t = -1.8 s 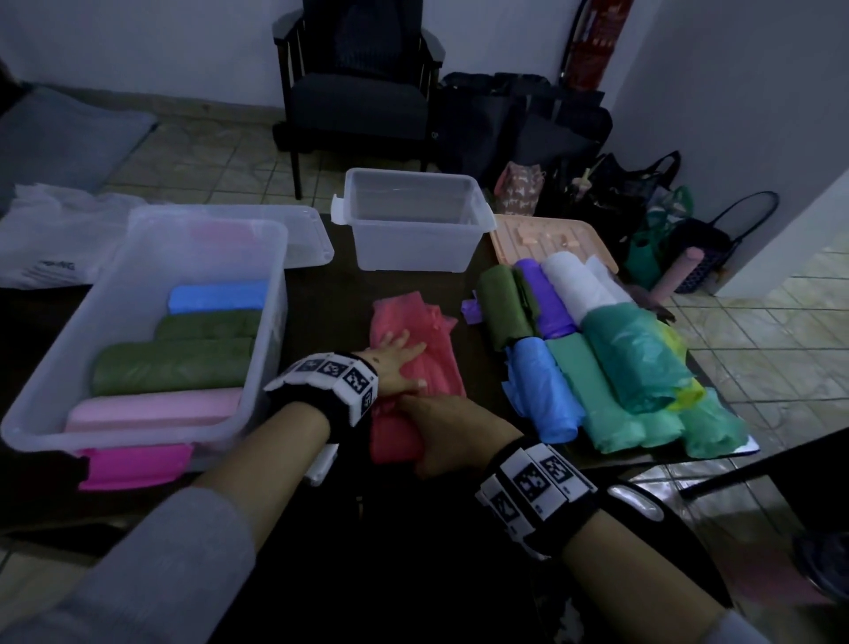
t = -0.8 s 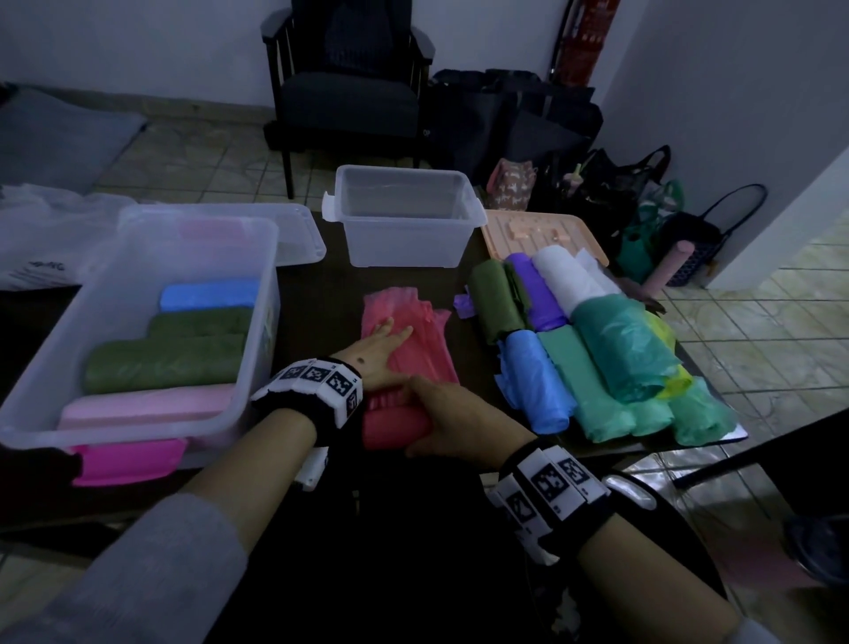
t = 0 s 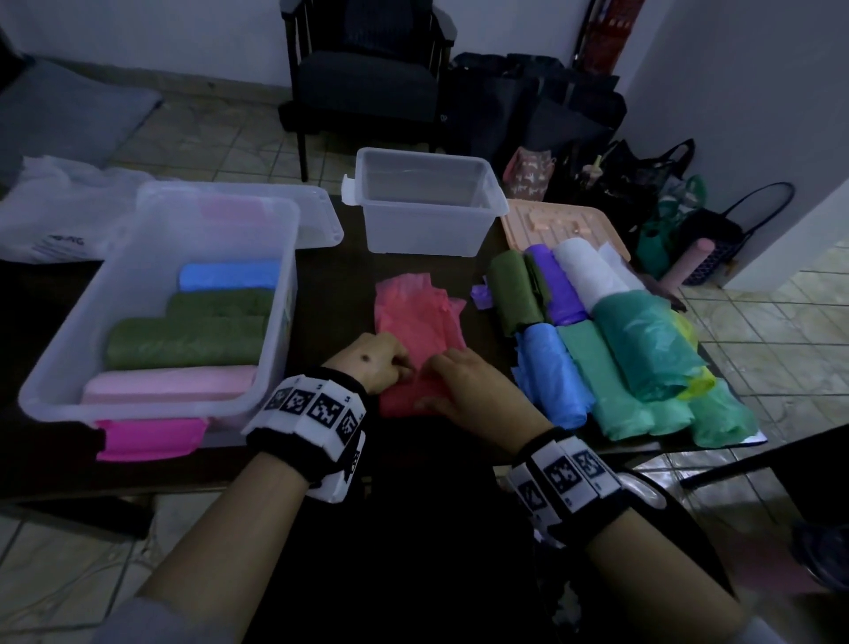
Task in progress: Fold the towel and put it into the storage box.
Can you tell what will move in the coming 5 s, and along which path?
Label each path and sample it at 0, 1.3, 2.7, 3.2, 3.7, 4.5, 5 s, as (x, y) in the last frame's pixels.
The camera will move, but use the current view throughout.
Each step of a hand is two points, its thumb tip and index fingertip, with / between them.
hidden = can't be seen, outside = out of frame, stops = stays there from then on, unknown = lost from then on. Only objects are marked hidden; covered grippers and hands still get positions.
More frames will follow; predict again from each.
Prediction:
red towel: (418, 345) (417, 355) (412, 362) (411, 361) (410, 373) (379, 333) (222, 222)
left hand: (411, 370)/(416, 367) (410, 376)/(408, 359) (385, 399)/(402, 360) (386, 382)/(402, 347) (385, 384)/(404, 368) (293, 184)/(301, 194) (138, 244)/(117, 258)
right hand: (416, 411)/(422, 369) (404, 404)/(421, 367) (424, 378)/(431, 352) (417, 392)/(416, 351) (398, 421)/(416, 346) (372, 318)/(379, 317) (216, 215)/(244, 207)

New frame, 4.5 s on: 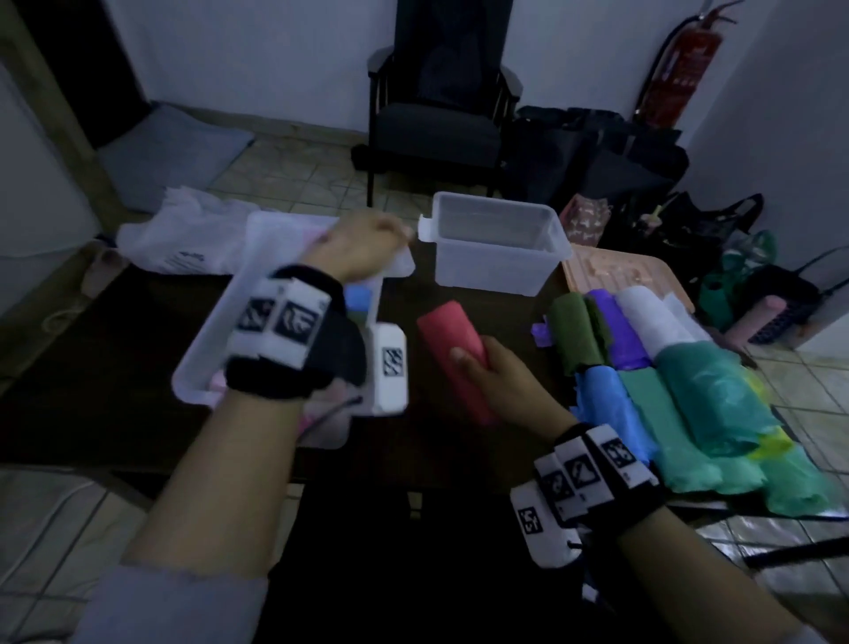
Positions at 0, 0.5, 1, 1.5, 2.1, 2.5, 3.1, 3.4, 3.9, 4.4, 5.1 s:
red towel: (458, 359) (345, 254) (296, 246) (291, 298) (269, 296) (260, 293) (328, 303) stops
blue towel: (614, 410) (614, 410) (614, 410) (614, 410) (614, 410) (614, 410) (614, 410) (614, 410) (614, 410) (593, 423) (489, 363)
large clear storage box with pink latches: (281, 332) (289, 330) (291, 328) (279, 311) (271, 311) (271, 308) (294, 314) (299, 314) (311, 323) stops
left hand: (401, 225)/(401, 233) (260, 265)/(239, 275) (253, 249)/(257, 264) (231, 222)/(248, 227) (230, 222)/(248, 224) (236, 223)/(252, 230) (270, 244)/(262, 250) (274, 250)/(264, 255) (404, 214)/(391, 219) (484, 433)/(469, 394) (463, 362)/(478, 393)
right hand: (450, 345)/(453, 345) (337, 247)/(354, 241) (291, 263)/(315, 236) (279, 294)/(301, 279) (244, 311)/(255, 263) (260, 286)/(259, 237) (363, 303)/(352, 307) (367, 302)/(362, 310) (513, 356)/(519, 338) (564, 405)/(593, 376) (501, 365)/(509, 336)

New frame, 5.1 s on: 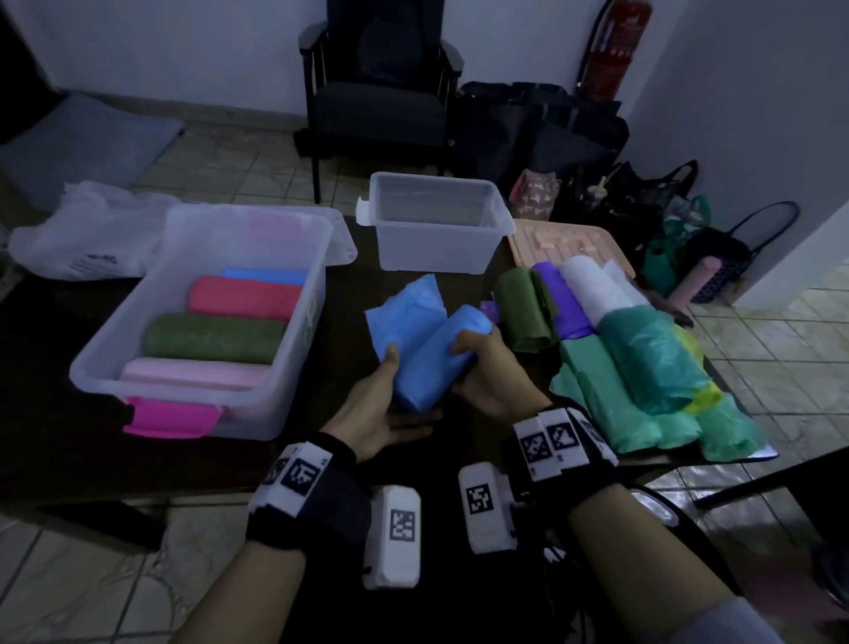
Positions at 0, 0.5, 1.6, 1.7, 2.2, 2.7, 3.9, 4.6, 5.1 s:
blue towel: (424, 345) (412, 370) (414, 388) (412, 389) (413, 391) (418, 376) (429, 379) (427, 377) (424, 386)
left hand: (403, 347)/(423, 377) (412, 361)/(395, 370) (431, 383)/(428, 344) (429, 384)/(428, 344) (427, 380)/(428, 344) (414, 357)/(413, 350) (423, 445)/(426, 394) (413, 412)/(415, 389) (407, 414)/(421, 375)
right hand: (443, 346)/(452, 316) (441, 415)/(419, 366) (431, 460)/(392, 419) (429, 466)/(395, 425) (433, 462)/(412, 409) (421, 428)/(419, 396) (432, 428)/(429, 392) (431, 414)/(419, 373) (417, 421)/(429, 378)

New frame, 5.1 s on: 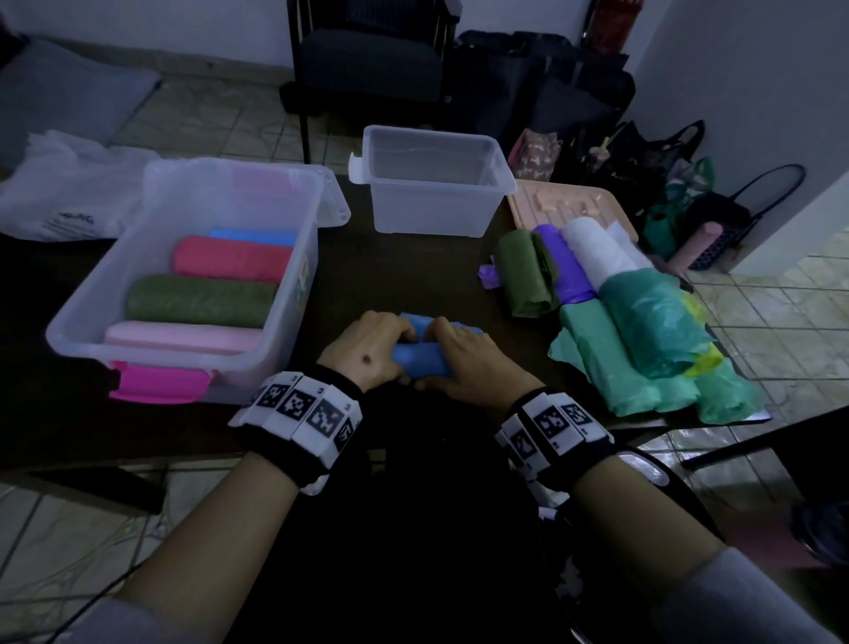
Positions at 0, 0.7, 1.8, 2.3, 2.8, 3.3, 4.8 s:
blue towel: (423, 351) (418, 368) (388, 302) (217, 101) (181, 194) (192, 220) (245, 246)
large clear storage box with pink latches: (199, 281) (199, 281) (230, 282) (202, 273) (175, 285) (183, 280) (227, 282)
left hand: (406, 380)/(419, 340) (409, 386)/(424, 352) (196, 217)/(145, 205) (105, 184)/(134, 209) (47, 208)/(83, 230) (47, 205)/(84, 220) (124, 205)/(135, 204)
right hand: (415, 386)/(427, 343) (408, 403)/(422, 362) (368, 327)/(391, 294) (175, 136)/(235, 89) (161, 227)/(193, 168) (149, 232)/(172, 190) (298, 232)/(290, 244)

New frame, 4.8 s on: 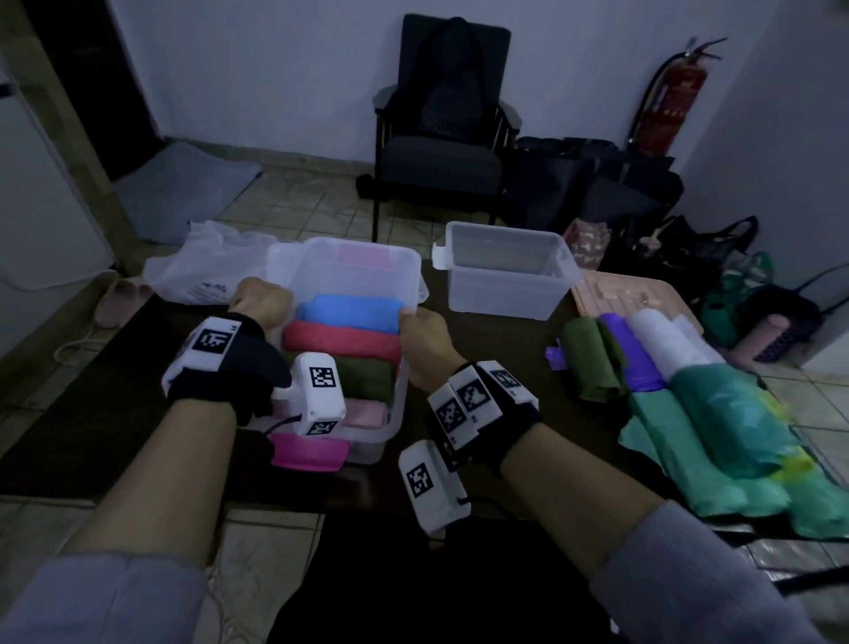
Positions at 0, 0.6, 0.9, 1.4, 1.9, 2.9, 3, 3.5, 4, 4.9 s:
olive green towel: (592, 357) (592, 357) (592, 357) (585, 349) (566, 364) (512, 411) (516, 407) (512, 391) (503, 417) (500, 425)
left hand: (272, 286)/(274, 284) (313, 270)/(294, 272) (486, 300)/(491, 300) (501, 434)/(475, 396) (490, 435)/(468, 399) (491, 406)/(450, 399) (498, 407)/(455, 394) (495, 350)/(483, 350) (502, 407)/(505, 390) (510, 425)/(506, 388)
right hand: (400, 313)/(389, 321) (411, 314)/(400, 332) (547, 335)/(552, 328) (579, 362)/(608, 349) (540, 397)/(571, 361) (486, 474)/(478, 426) (488, 477)/(476, 430) (502, 475)/(483, 433) (507, 489)/(483, 420) (508, 505)/(485, 452)

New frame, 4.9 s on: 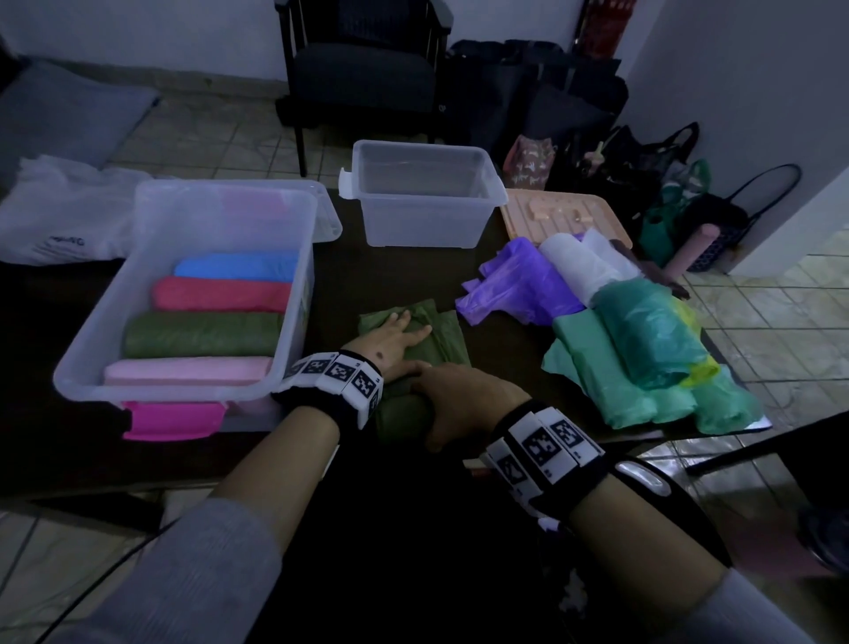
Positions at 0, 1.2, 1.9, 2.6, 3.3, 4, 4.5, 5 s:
olive green towel: (413, 365) (412, 347) (424, 368) (426, 357) (417, 373) (415, 386) (400, 381) (386, 369)
large clear storage box with pink latches: (198, 308) (198, 308) (198, 308) (198, 308) (198, 308) (198, 308) (198, 308) (229, 306)
left hand: (429, 363)/(427, 324) (407, 415)/(415, 380) (409, 402)/(417, 365) (408, 356)/(413, 346) (400, 402)/(415, 375) (401, 392)/(414, 370) (229, 169)/(232, 165) (157, 222)/(126, 231)
right hand: (424, 445)/(403, 395) (413, 407)/(413, 370) (434, 419)/(426, 363) (423, 411)/(423, 371) (419, 402)/(410, 359) (403, 413)/(417, 374) (396, 401)/(409, 369) (386, 384)/(402, 359)

